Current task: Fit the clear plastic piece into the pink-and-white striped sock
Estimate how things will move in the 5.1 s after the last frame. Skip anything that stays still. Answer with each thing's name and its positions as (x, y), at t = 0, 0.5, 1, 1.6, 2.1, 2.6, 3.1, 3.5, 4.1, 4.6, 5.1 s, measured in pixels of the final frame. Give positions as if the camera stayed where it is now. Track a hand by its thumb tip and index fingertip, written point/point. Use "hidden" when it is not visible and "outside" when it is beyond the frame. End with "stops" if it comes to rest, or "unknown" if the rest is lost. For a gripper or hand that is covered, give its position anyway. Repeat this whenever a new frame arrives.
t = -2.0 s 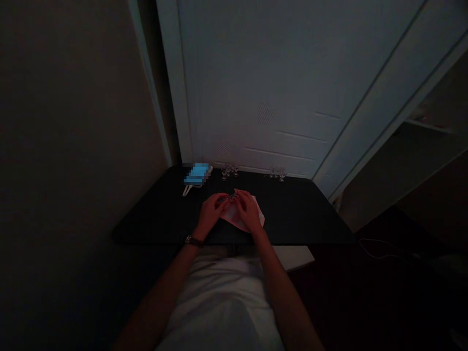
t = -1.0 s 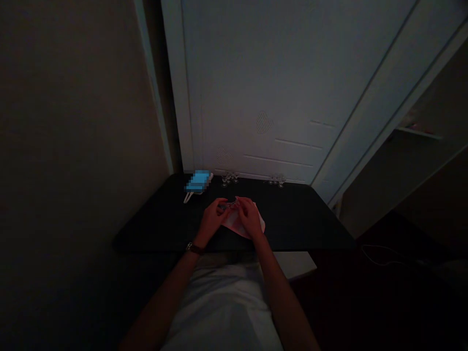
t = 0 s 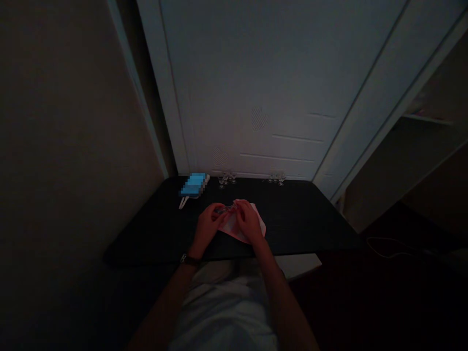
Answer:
clear plastic piece: (228, 210) (227, 209) (227, 209) (229, 212) (228, 218) (229, 219) stops
left hand: (226, 214)/(225, 208) (226, 214)/(224, 206) (225, 213)/(224, 205) (226, 214)/(226, 209) (226, 222)/(226, 217) (226, 223)/(227, 219) (227, 224)/(229, 219) stops
right hand: (239, 211)/(233, 202) (239, 212)/(233, 201) (239, 212)/(232, 201) (235, 220)/(234, 207) (239, 216)/(236, 214) (241, 217)/(239, 217) stops

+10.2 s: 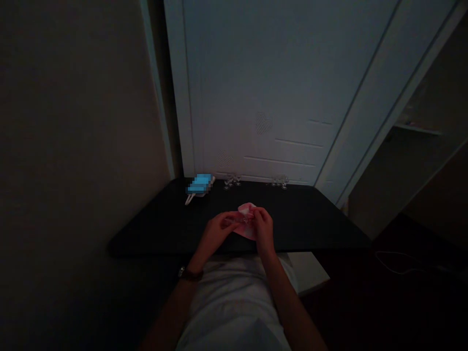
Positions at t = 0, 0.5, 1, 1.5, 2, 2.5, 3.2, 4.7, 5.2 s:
left hand: (238, 225)/(239, 216) (237, 223)/(237, 216) (236, 222)/(236, 215) (236, 223)/(235, 215) stops
right hand: (256, 211)/(252, 212) (250, 215)/(250, 211) (250, 213)/(251, 211) (248, 213)/(245, 216) (246, 214)/(243, 216) (246, 214)/(243, 217) (246, 214)/(243, 215) (241, 216)/(241, 213) (240, 217)/(240, 214)

